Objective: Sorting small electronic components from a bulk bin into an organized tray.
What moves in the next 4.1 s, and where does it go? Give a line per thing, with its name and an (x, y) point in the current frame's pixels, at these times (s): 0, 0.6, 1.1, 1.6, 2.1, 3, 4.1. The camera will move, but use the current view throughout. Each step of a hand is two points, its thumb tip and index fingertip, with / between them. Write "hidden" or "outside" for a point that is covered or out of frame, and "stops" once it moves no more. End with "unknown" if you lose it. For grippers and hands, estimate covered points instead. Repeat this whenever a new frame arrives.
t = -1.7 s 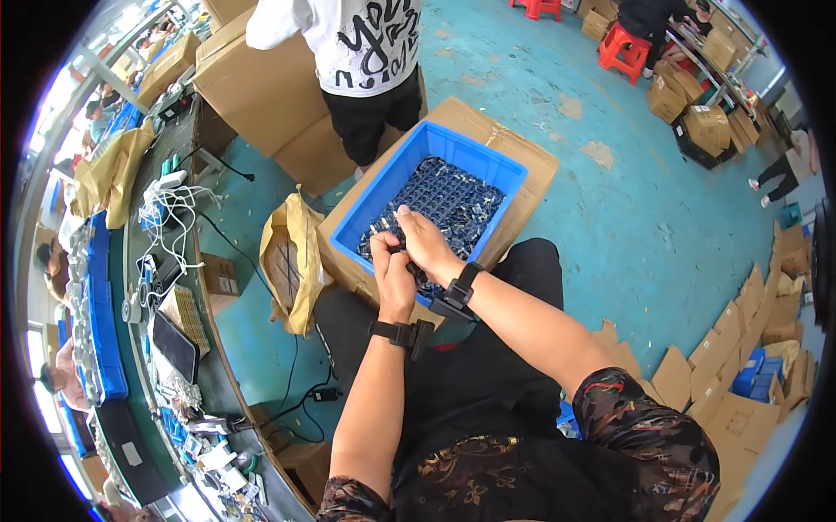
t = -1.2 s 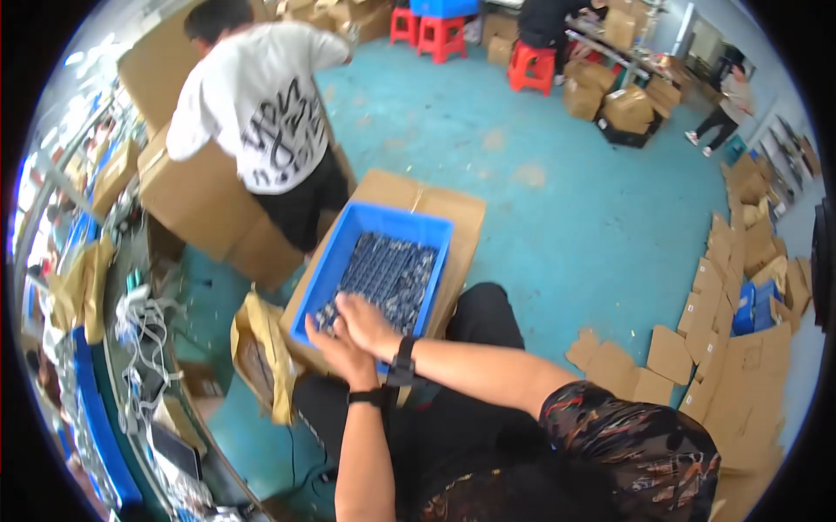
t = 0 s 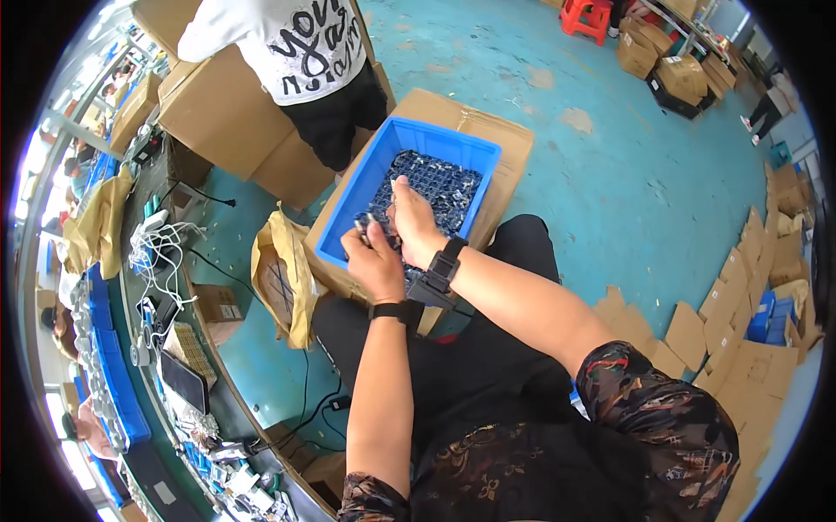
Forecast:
narrow circuit board panel section: (371, 224) (349, 226) (355, 229) (377, 252) (382, 257) (358, 237) (362, 238)
left hand: (374, 222)/(365, 228) (343, 227)/(341, 226) (336, 216)/(347, 214) (359, 219)/(375, 242) (358, 227)/(383, 226) (349, 231)/(368, 226) (332, 234)/(350, 228)
right hand: (402, 177)/(387, 200) (387, 181)/(365, 206) (406, 168)/(394, 201) (408, 155)/(395, 192) (414, 166)/(420, 183) (384, 201)/(389, 222) (390, 231)/(393, 236)

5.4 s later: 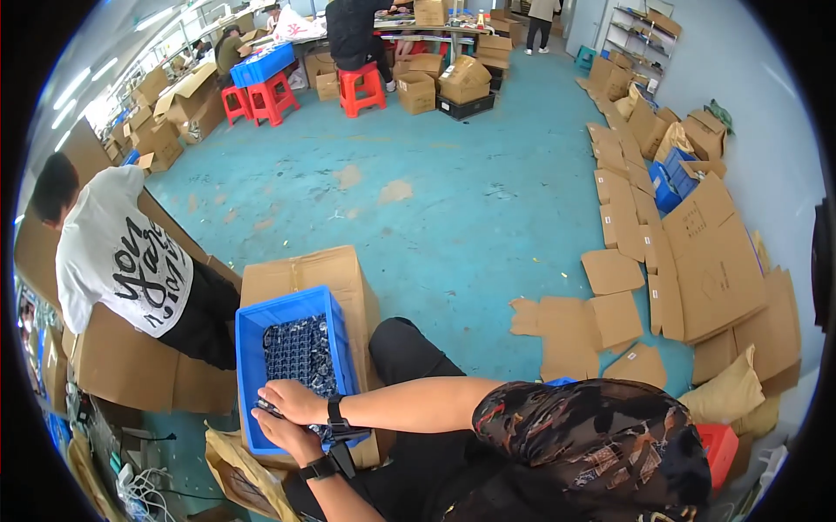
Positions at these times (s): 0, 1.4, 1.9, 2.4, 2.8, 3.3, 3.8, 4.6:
blue circuit board grid panel: (295, 350) (295, 350) (295, 350) (295, 350) (294, 357) (294, 345) (260, 352) (293, 392)
left hand: (251, 411)/(267, 395) (272, 410)/(282, 396) (262, 415)/(274, 417) (291, 408)/(285, 399) (291, 401)/(292, 399) (285, 414)/(290, 409) (268, 423)/(286, 402) (299, 422)/(285, 414)
right hand: (259, 391)/(273, 399) (262, 400)/(265, 391) (274, 389)/(287, 396) (276, 352)/(290, 357) (291, 349)/(304, 332) (287, 332)/(291, 331) (275, 345)/(265, 344) (274, 362)/(278, 367)

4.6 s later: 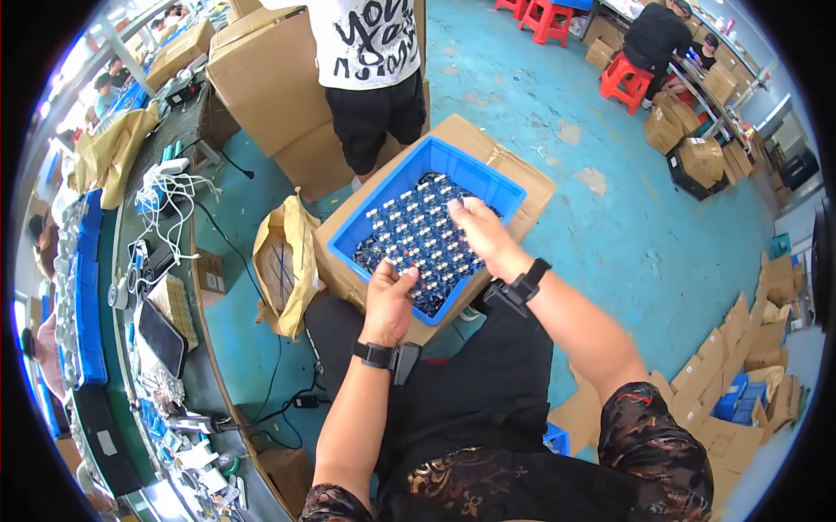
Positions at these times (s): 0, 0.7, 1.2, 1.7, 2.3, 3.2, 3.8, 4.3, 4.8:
blue circuit board grid panel: (421, 238) (387, 280) (348, 304) (401, 278) (390, 277) (386, 282) (388, 271) (390, 267) (400, 246)
single-row circuit board strip: hidden (436, 240) (476, 204) (439, 225) (427, 229) (421, 251) (419, 249) hidden hidden
left hand: (415, 265)/(408, 249) (360, 269)/(373, 265) (330, 292)/(346, 286) (388, 263)/(414, 262) (389, 266)/(411, 257) (387, 263)/(414, 251) (394, 252)/(411, 249) (395, 250)/(411, 255) (394, 244)/(390, 240)
right hand: (453, 203)/(445, 209) (427, 204)/(412, 219) (480, 157)/(466, 174) (439, 175)/(447, 200) (432, 188)/(423, 191) (421, 219)/(413, 216) (418, 227)/(415, 225) (413, 233)/(419, 230) (426, 211)/(420, 230)

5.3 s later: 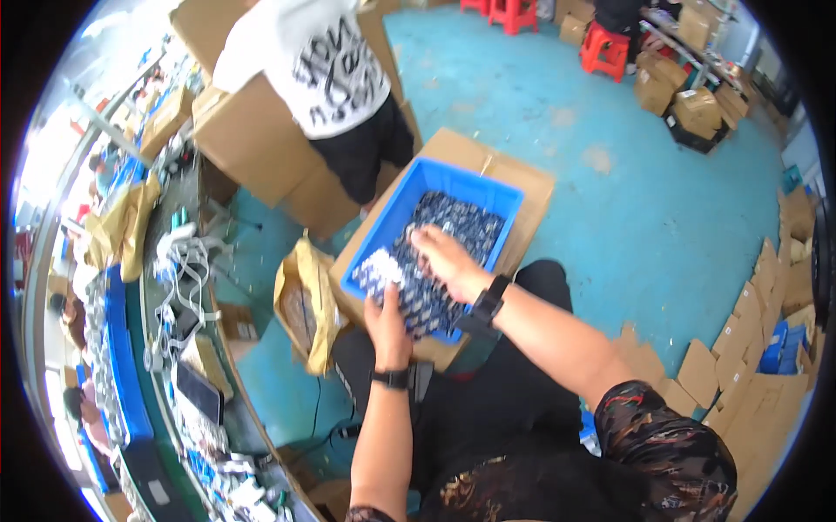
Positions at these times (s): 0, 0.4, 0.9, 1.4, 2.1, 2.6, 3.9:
blue circuit board grid panel: (406, 290) (414, 315) (409, 309) (411, 307) (402, 303) (406, 288) (390, 270)
left hand: (388, 287)/(388, 282) (397, 300)/(420, 297) (395, 296)/(418, 291) (395, 294)/(419, 284) (387, 287)/(413, 275) (393, 276)/(418, 269) (394, 273)/(405, 271)
right hand: (412, 234)/(407, 248) (422, 220)/(419, 241) (430, 215)/(426, 235) (422, 218)/(413, 228) (418, 231)/(411, 241) (420, 243)/(418, 243) (405, 246)/(412, 267)

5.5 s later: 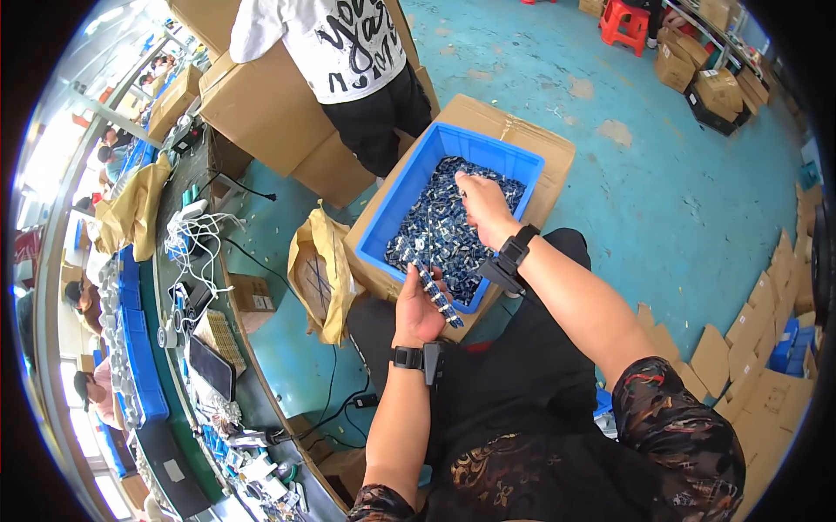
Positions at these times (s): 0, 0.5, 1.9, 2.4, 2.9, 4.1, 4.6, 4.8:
blue circuit board grid panel: (438, 295) (444, 286) (440, 285) (440, 278) (435, 260) (421, 229) (431, 237) (432, 242)
left hand: (407, 264)/(427, 267) (419, 261)/(436, 260) (415, 258)/(434, 259) (411, 250)/(431, 249) (419, 240)/(439, 243) (421, 240)/(443, 237) (417, 234)/(444, 235) (410, 233)/(443, 238)
right hand: (464, 169)/(459, 189) (433, 193)/(426, 209) (454, 178)/(443, 185) (426, 192)/(421, 192) (427, 207)/(423, 227) (434, 213)/(432, 229) (434, 207)/(429, 229) (436, 204)/(429, 222)

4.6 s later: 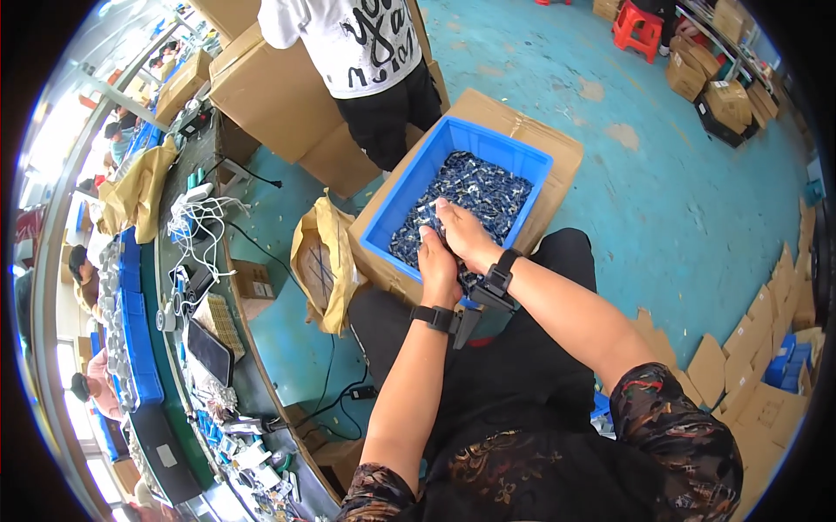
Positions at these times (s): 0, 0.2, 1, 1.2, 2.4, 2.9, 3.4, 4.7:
blue circuit board grid panel: (438, 228) (438, 234) (441, 253) (437, 255) (428, 249) (415, 240) (405, 230) (447, 226)
left hand: (424, 225)/(450, 227) (417, 224)/(449, 231) (466, 252)/(455, 249) (464, 249)/(454, 247) (453, 238)/(446, 238) (449, 236)/(436, 238) (437, 223)/(429, 228) (459, 230)/(457, 223)
right hand: (442, 198)/(436, 221) (445, 196)/(436, 214) (461, 173)/(460, 194) (459, 178)/(450, 189) (447, 205)/(442, 201) (442, 215)/(437, 216) (445, 207)/(440, 215) (441, 201)/(441, 207)

